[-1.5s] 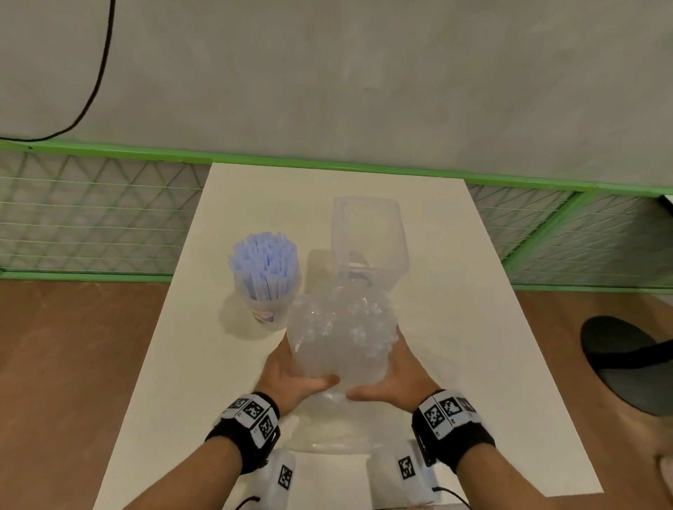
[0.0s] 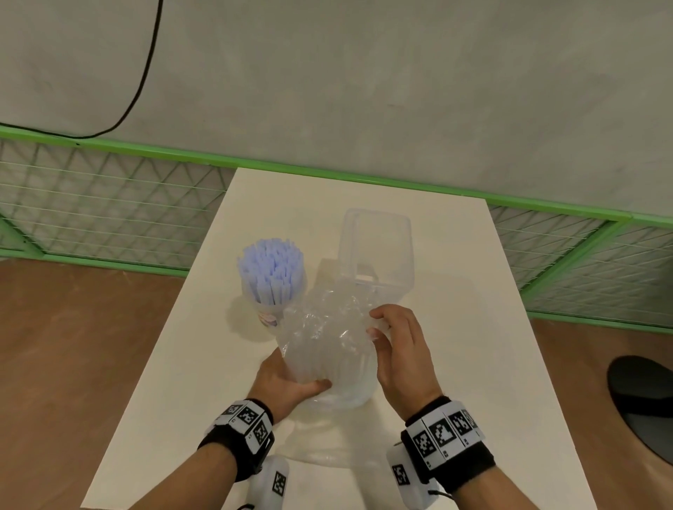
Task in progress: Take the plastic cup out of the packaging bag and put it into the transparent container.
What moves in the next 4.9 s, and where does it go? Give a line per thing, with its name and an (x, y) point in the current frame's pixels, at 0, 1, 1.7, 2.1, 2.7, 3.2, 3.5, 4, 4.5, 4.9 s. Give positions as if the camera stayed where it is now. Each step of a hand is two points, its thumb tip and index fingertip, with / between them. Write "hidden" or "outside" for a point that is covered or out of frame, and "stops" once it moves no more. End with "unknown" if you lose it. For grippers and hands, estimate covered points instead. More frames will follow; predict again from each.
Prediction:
small bunch of clear wrapped straws: hidden (408, 292) (397, 241) (372, 257) hidden hidden hidden hidden hidden hidden
small bunch of clear wrapped straws: hidden hidden hidden hidden hidden (377, 329) (375, 324) (376, 308) (391, 280) (465, 175)
right hand: (375, 328)/(372, 311) (411, 240)/(423, 219) (392, 188)/(396, 179) (410, 232)/(388, 218) (377, 330)/(372, 301) (369, 318)/(367, 304) (374, 302)/(369, 288) (375, 262)/(375, 243) (381, 226)/(395, 216) (494, 87)/(527, 87)

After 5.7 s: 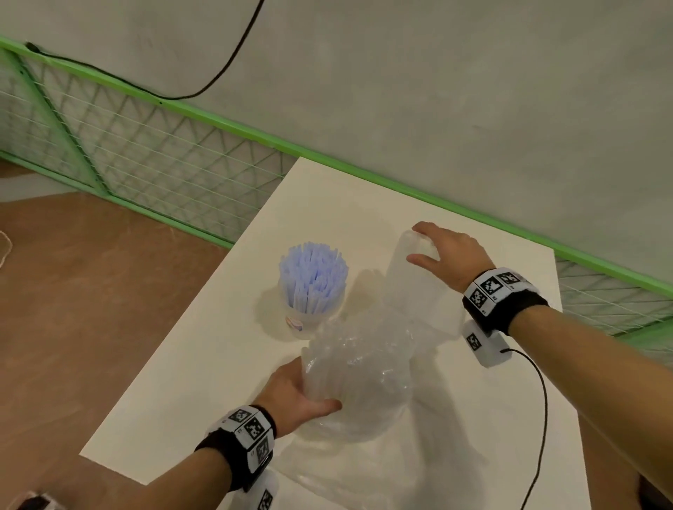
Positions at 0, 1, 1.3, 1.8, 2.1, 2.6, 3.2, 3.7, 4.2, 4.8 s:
large bundle of clear wrapped straws: (357, 373) (361, 373) (361, 372) (357, 371) (355, 372) (345, 371) (343, 372) (348, 373) (350, 375) (352, 377)
small bunch of clear wrapped straws: (408, 279) (394, 276) (394, 275) hidden hidden hidden hidden hidden hidden hidden
small bunch of clear wrapped straws: hidden hidden hidden hidden hidden (398, 397) (387, 392) (408, 387) (408, 388) (513, 362)
right hand: (408, 256)/(416, 229) (403, 244)/(407, 240) (403, 248)/(398, 233) (458, 372)/(440, 341) (384, 414)/(410, 361) (382, 393)/(399, 373) (393, 382)/(392, 358) (418, 354)/(425, 333) (424, 349)/(421, 347) (576, 278)/(604, 275)

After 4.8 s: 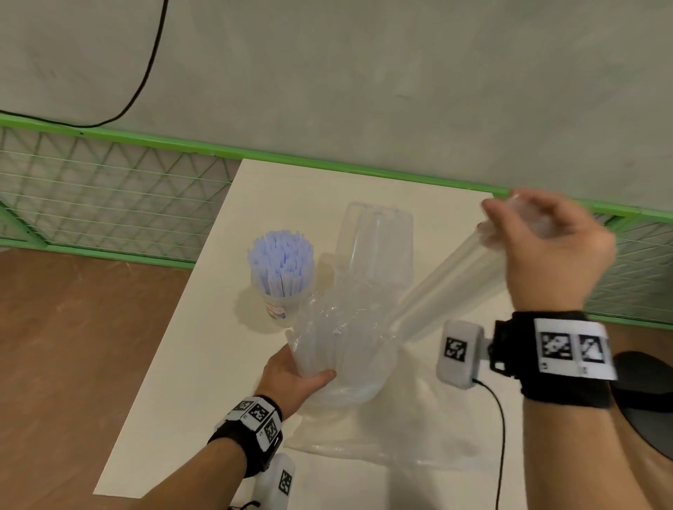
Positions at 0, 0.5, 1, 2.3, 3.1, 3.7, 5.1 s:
large bundle of clear wrapped straws: (341, 344) (344, 342) (346, 344) (351, 342) (349, 362) (337, 346) (324, 344)
small bunch of clear wrapped straws: (463, 279) (405, 234) (362, 245) hidden hidden hidden hidden
left hand: (335, 374)/(320, 350) (337, 374)/(320, 348) (336, 373)/(320, 345) (337, 369)/(321, 343) (346, 404)/(327, 326) (348, 396)/(322, 319) (348, 388)/(317, 334)
right hand: (491, 196)/(512, 189) (400, 178)/(409, 175) (349, 237)/(355, 198) (349, 223)/(343, 188) (357, 415)/(374, 307) (342, 392)/(346, 304) (362, 339)/(363, 332)

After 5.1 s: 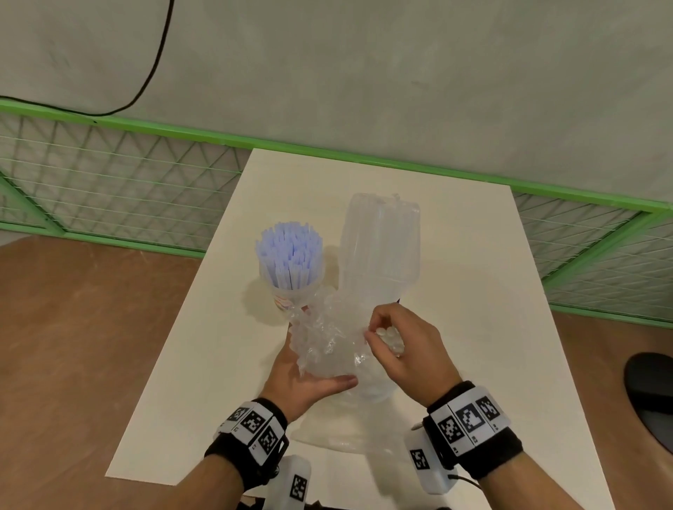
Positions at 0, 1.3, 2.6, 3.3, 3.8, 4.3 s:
left hand: (354, 384)/(324, 328) (358, 376)/(328, 314) (360, 372)/(324, 304) (359, 367)/(326, 308) (359, 367)/(329, 313) (364, 365)/(337, 320)
right hand: (370, 335)/(371, 329) (383, 313)/(380, 307) (371, 243)/(370, 192) (366, 209)/(364, 185) (393, 208)/(374, 194) (359, 360)/(367, 320)

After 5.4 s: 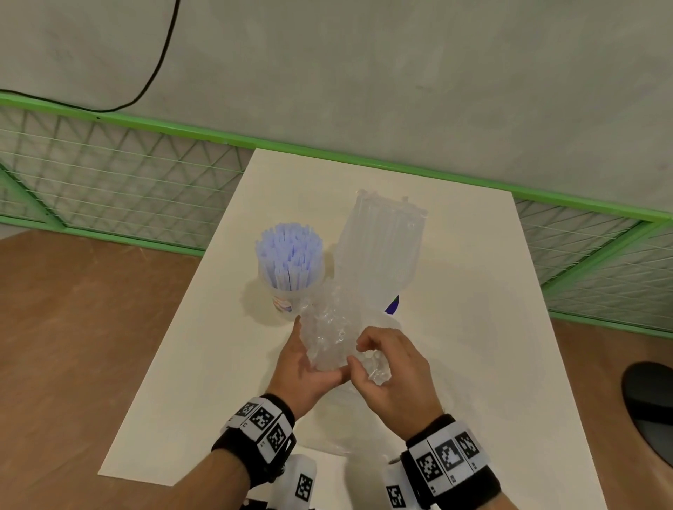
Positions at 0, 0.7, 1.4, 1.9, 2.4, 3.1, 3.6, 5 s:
small bunch of clear wrapped straws: (372, 365) (382, 357) (407, 333) (453, 200) (371, 246) hidden hidden hidden
left hand: (358, 368)/(336, 321) (357, 367)/(331, 316) (350, 367)/(327, 320) (349, 366)/(327, 323) (348, 366)/(326, 322) (345, 363)/(324, 319) (346, 363)/(322, 317) (349, 378)/(330, 336)
right hand: (353, 362)/(360, 345) (367, 348)/(368, 328) (409, 283)/(420, 263) (491, 125)/(512, 114) (379, 238)/(375, 205) (360, 223)/(359, 211) (365, 217)/(362, 190) (354, 343)/(350, 321)

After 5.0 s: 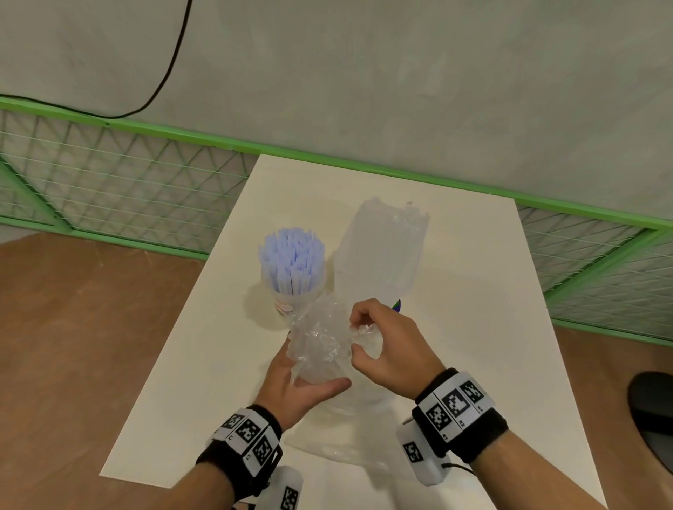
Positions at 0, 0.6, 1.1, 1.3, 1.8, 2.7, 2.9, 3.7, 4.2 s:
small bunch of clear wrapped straws: (365, 343) (369, 347) (385, 342) (391, 334) (404, 310) (373, 251) hidden hidden hidden
left hand: (349, 383)/(331, 340) (349, 380)/(332, 336) (350, 377)/(327, 331) (351, 375)/(322, 319) (352, 377)/(328, 327) (349, 376)/(329, 329) (350, 376)/(328, 327) (350, 369)/(327, 320) (354, 375)/(334, 325)
right hand: (355, 348)/(352, 326) (366, 334)/(350, 317) (376, 322)/(376, 316) (381, 310)/(384, 307) (399, 258)/(403, 244) (380, 238)/(374, 207) (373, 256)/(371, 210) (367, 219)/(364, 191) (355, 327)/(331, 276)

